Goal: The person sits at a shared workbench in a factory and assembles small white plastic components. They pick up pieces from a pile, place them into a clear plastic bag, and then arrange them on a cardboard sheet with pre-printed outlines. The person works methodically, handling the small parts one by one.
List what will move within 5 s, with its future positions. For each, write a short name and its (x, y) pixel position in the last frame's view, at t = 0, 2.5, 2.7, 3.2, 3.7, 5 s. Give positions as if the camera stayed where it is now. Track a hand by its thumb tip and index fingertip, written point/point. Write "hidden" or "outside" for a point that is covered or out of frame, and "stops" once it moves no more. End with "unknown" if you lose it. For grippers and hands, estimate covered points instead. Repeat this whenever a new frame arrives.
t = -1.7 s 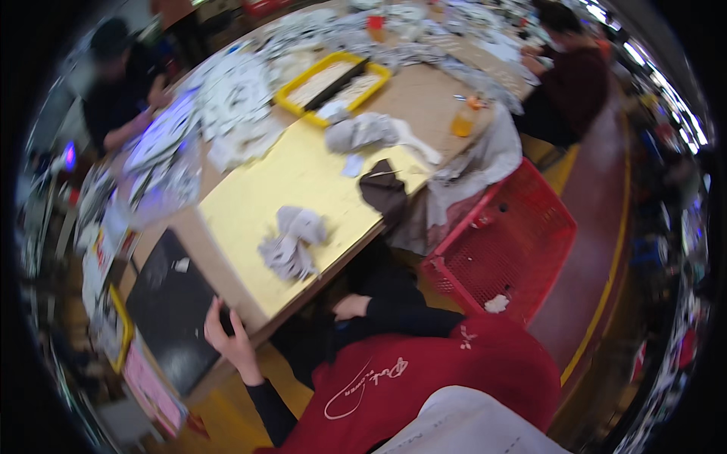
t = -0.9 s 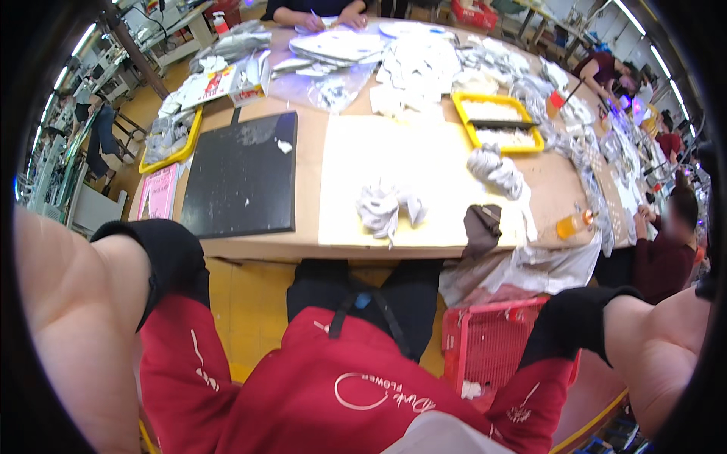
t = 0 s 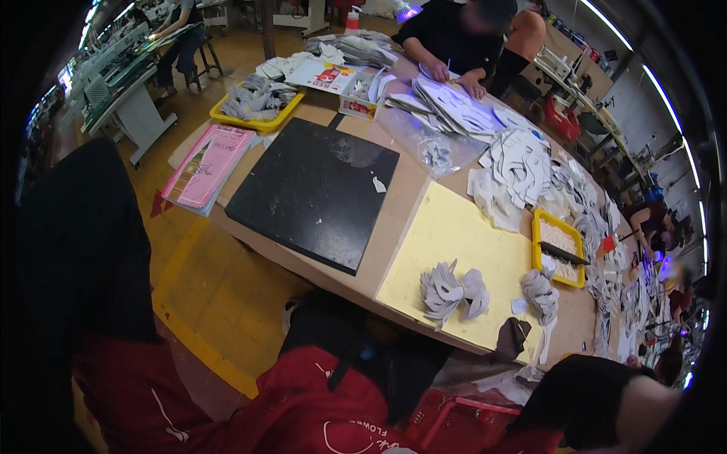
bundle of light grey fabric pieces: (453, 292) (447, 287) (450, 280) (467, 314) (518, 368) (567, 313)
left hand: (154, 159)/(171, 110) (428, 303)/(440, 265) (436, 294)/(440, 263) (455, 328)/(460, 304) (415, 270)/(425, 260) (413, 267)/(415, 270)
right hand: (590, 356)/(615, 303) (517, 451)/(535, 443) (504, 437)/(520, 428) (461, 352)/(485, 335) (541, 368)/(534, 350) (532, 295)/(555, 281)

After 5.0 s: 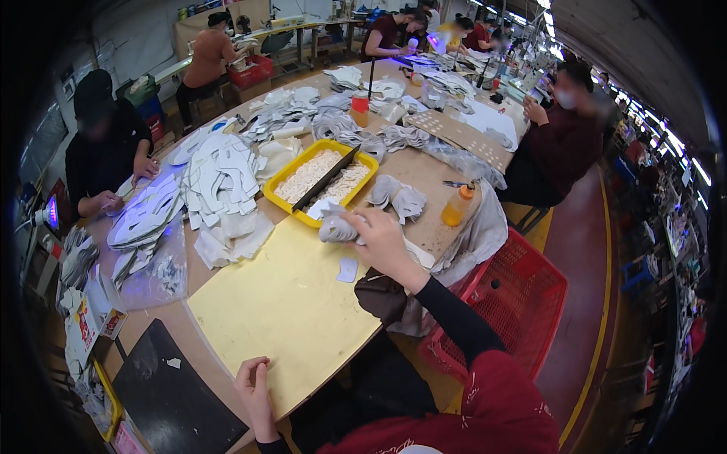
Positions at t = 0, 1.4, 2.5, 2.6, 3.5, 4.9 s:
bundle of grey fabric pieces: (342, 227) (400, 172) stops
dark brown cloth: (381, 295) (381, 295) (313, 332) (316, 333) (315, 347) (300, 354)
thin wooden stick: (380, 277) (380, 277) (377, 298) (367, 303) (352, 320) (386, 279)
left hand: (262, 364)/(266, 362) (264, 367)/(268, 364) (310, 323)/(314, 318) (309, 324)/(311, 318) (287, 335)/(290, 331) (301, 352)/(295, 343)
right hand: (349, 243)/(345, 212) (632, 351)/(656, 323) (381, 307)/(380, 304) (375, 312)/(374, 308) (369, 323)/(361, 321) (476, 251)/(476, 244)

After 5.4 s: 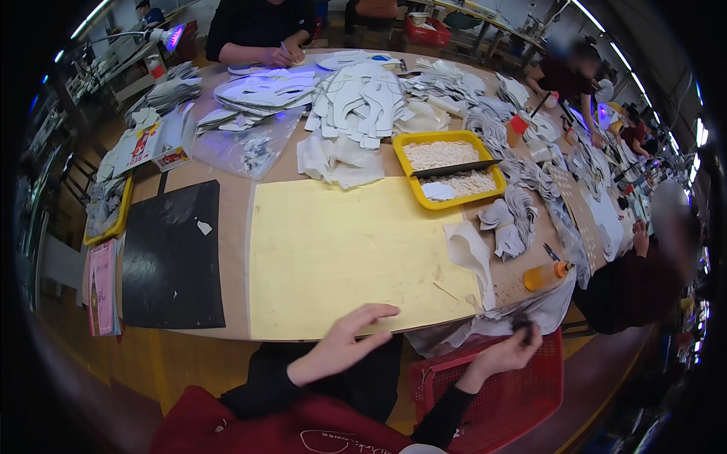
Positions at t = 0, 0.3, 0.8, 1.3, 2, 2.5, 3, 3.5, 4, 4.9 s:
small white scrap: (204, 227) (204, 227) (204, 227) (207, 228) (208, 229) (250, 264) (312, 305) (388, 346) hidden hidden
left hand: (382, 332)/(393, 314) (297, 284)/(304, 278) (213, 230)/(207, 213) (208, 221)/(205, 221) (208, 227)/(204, 228) (263, 265)/(265, 266) (379, 357)/(397, 341) (373, 349)/(392, 343) (328, 313)/(350, 308) (287, 296)/(299, 289)
right hand: (516, 329)/(526, 323) (510, 314)/(512, 309) (561, 321)/(568, 313) (535, 311)/(541, 300) (383, 340)/(372, 332) (369, 353)/(363, 345) (398, 342)/(400, 339) (391, 349)/(403, 335) (501, 344)/(507, 336) (498, 308)/(500, 305)

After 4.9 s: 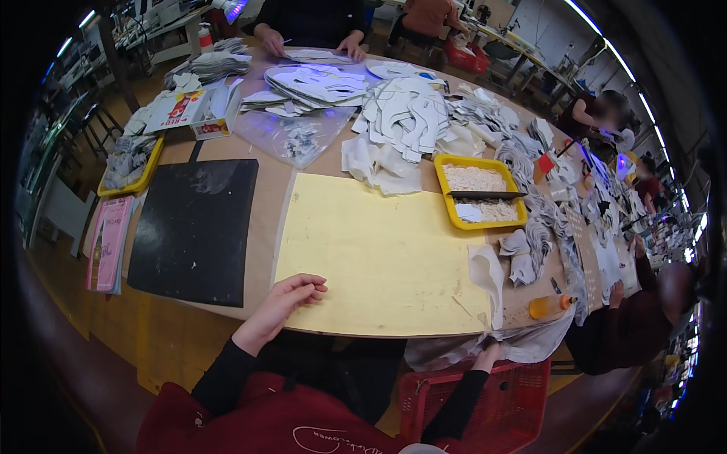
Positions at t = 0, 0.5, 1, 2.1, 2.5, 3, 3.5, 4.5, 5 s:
translucent plastic film piece: (381, 168) (381, 168) (381, 168) (405, 184) (378, 223) (380, 246) (392, 257) (385, 261) (374, 258)
left hand: (312, 286)/(323, 282) (309, 285)/(321, 282) (312, 283)/(322, 279) (332, 217)/(341, 216) (357, 234)/(346, 198) (347, 242)/(346, 234) (354, 257)/(354, 243) (353, 261)/(355, 253) (355, 264)/(357, 258)
right hand: (495, 334)/(497, 331) (507, 336)/(510, 331) (527, 354)/(535, 353) (416, 176)/(411, 159) (386, 213)/(371, 190) (412, 265)/(407, 237) (446, 267)/(454, 256) (453, 278)/(463, 268) (368, 273)/(375, 261)

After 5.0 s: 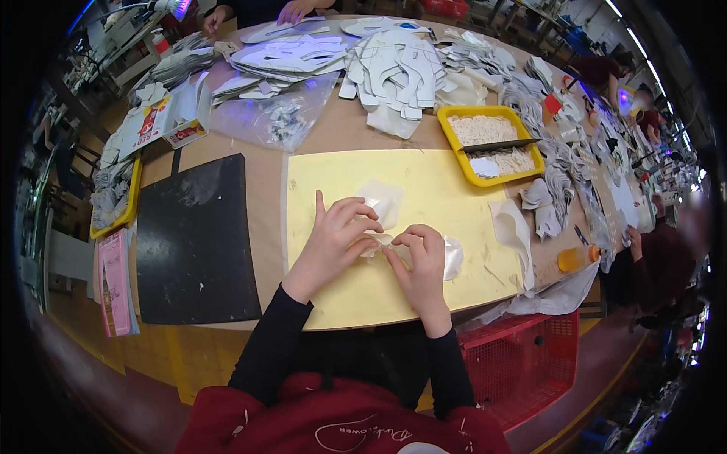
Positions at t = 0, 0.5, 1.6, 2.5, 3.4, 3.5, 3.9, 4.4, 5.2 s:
translucent plastic film piece: (392, 236) (392, 243) (394, 304) (407, 312) (407, 302) (405, 304) (410, 312) (402, 308) (400, 296)
left hand: (372, 245)/(372, 239) (369, 265)/(368, 259) (391, 305)/(374, 305) (409, 310)/(402, 274) (399, 286)/(398, 281) (401, 294)/(396, 289) (407, 298)/(400, 293) (398, 291)/(390, 295) (402, 299)/(393, 286)
right hand: (387, 252)/(393, 238) (384, 270)/(387, 262) (383, 313)/(389, 309) (428, 296)/(422, 314) (413, 286)/(420, 284) (411, 292)/(418, 290) (419, 296)/(424, 295) (418, 297)/(420, 290) (413, 305)/(417, 294)

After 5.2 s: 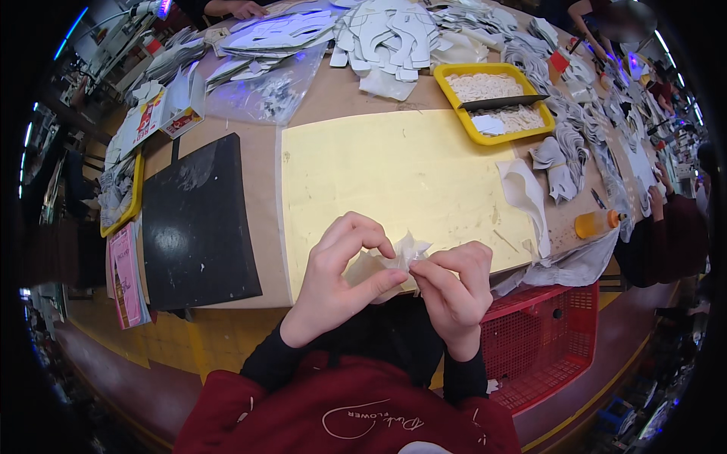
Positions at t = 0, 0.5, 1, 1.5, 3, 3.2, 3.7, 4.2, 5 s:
translucent plastic film piece: (398, 264) (406, 260) (405, 254) (405, 252) (405, 250) (404, 249) (415, 283) (410, 279) (412, 305)
left hand: (397, 267)/(386, 253) (398, 272)/(396, 268) (398, 270)/(395, 264) (398, 273)/(396, 267) (399, 279)/(397, 270) (399, 284)/(397, 274) (410, 301)/(400, 309) (404, 286)/(399, 294) (418, 312)/(402, 321)
right hand: (413, 274)/(414, 261) (399, 282)/(413, 269) (407, 274)/(410, 265) (409, 275)/(409, 266) (405, 281)/(413, 273) (402, 289)/(411, 279) (413, 304)/(415, 310) (407, 294)/(409, 300) (414, 313)/(408, 319)

